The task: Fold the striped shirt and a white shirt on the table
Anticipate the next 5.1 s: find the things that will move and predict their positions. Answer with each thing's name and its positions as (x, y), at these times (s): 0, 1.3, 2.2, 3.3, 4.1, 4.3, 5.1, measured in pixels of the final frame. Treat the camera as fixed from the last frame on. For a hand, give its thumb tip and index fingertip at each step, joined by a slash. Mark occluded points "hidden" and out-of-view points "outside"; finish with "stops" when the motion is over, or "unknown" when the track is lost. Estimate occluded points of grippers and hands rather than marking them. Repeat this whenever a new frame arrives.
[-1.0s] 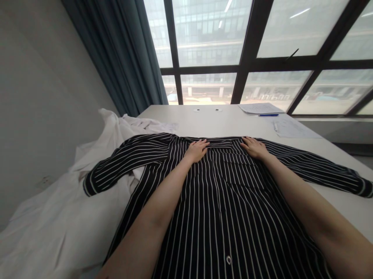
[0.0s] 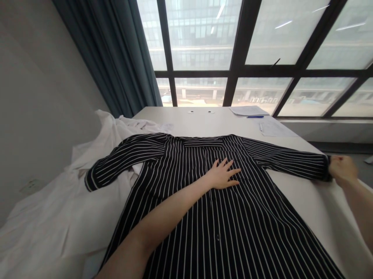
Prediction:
left hand: (240, 183)/(242, 170) (216, 169)/(222, 162) (204, 163)/(214, 162) (230, 186)/(233, 175) (231, 187)/(233, 171) (231, 187)/(229, 169) (231, 187)/(229, 170)
right hand: (334, 152)/(328, 154) (238, 167)/(238, 167) (228, 172)/(227, 175) (229, 157)/(226, 150) (231, 149)/(229, 143) (227, 150)/(227, 144) (232, 147)/(231, 141)

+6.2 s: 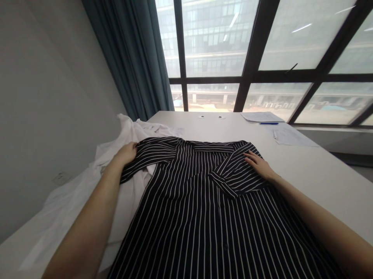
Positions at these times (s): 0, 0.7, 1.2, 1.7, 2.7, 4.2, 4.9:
left hand: (141, 145)/(143, 145) (194, 149)/(197, 150) (172, 166)/(179, 157) (178, 145)/(182, 144) (196, 154)/(195, 154) (195, 152)/(193, 149) (195, 153)/(190, 146)
right hand: (246, 157)/(243, 155) (224, 164)/(214, 161) (219, 187)/(213, 170) (229, 163)/(224, 161) (234, 163)/(235, 155) (237, 163)/(237, 156) (216, 177)/(211, 170)

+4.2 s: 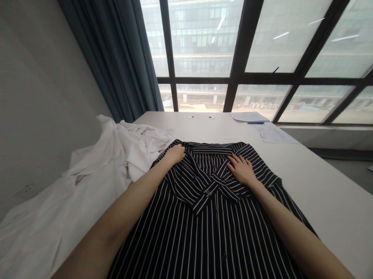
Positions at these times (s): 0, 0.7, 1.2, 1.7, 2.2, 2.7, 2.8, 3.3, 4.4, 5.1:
black shirt with white stripes: (210, 213) (210, 214) (210, 217) (210, 222) (208, 224) (209, 220) stops
left hand: (185, 155)/(183, 151) (185, 156)/(180, 148) (170, 162)/(171, 157) (175, 173)/(178, 163) (211, 202)/(209, 183) (202, 180)/(206, 181) (207, 186)/(212, 184) (202, 187)/(211, 180) (212, 200)/(215, 186) (196, 168)/(192, 162)
right hand: (228, 164)/(228, 157) (207, 179)/(202, 173) (204, 193)/(196, 181) (198, 231)/(188, 212) (228, 185)/(222, 181) (227, 187)/(221, 184) (227, 188)/(220, 182) (225, 190)/(218, 185) (228, 188)/(220, 180) (224, 191)/(215, 185)

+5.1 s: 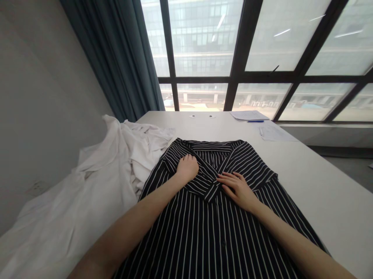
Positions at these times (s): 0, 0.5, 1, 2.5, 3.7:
black shirt with white stripes: (210, 212) (211, 210) (210, 220) stops
left hand: (197, 164)/(193, 160) (190, 155)/(181, 147) (199, 173)/(195, 162) (186, 220)/(190, 199) (176, 243)/(192, 234)
right hand: (223, 186)/(215, 181) (224, 186)/(216, 180) (223, 187)/(215, 180) (254, 194)/(252, 179) (281, 206)/(271, 199)

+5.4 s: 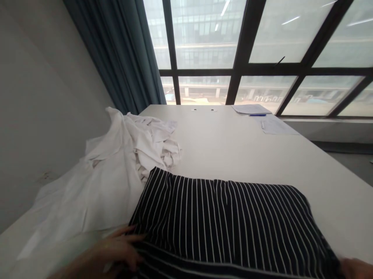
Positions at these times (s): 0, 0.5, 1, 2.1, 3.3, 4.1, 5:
black shirt with white stripes: (224, 229) (224, 236) (224, 210) (224, 192) (224, 195) (222, 197) (222, 197)
left hand: (119, 262)/(131, 267) (164, 173)/(160, 168) (166, 145)/(165, 144) (160, 196)/(166, 187) (153, 200)/(156, 194) (182, 228)/(191, 218) (146, 202)/(140, 208)

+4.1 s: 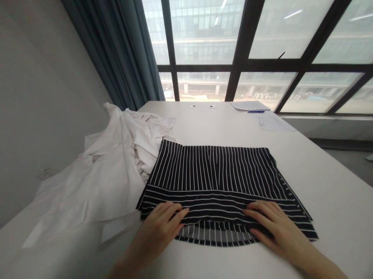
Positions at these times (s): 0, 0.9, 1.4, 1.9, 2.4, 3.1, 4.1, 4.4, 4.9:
black shirt with white stripes: (219, 190) (219, 190) (219, 190) (219, 189) (220, 189) (220, 189) (225, 207) (227, 209) (227, 209)
left hand: (180, 218)/(189, 210) (145, 194)/(139, 201) (149, 218)/(145, 220) (149, 212)/(141, 216) (151, 217)/(149, 217) (140, 220)/(140, 226) (190, 263)/(204, 224) (191, 212)/(194, 205) (206, 171)/(206, 159)
right hand: (253, 225)/(244, 212) (285, 198)/(279, 194) (286, 196)/(284, 189) (289, 197)/(287, 190) (291, 198)/(286, 190) (294, 198)/(287, 191) (267, 232)/(256, 208) (266, 199)/(259, 195) (224, 172)/(220, 162)

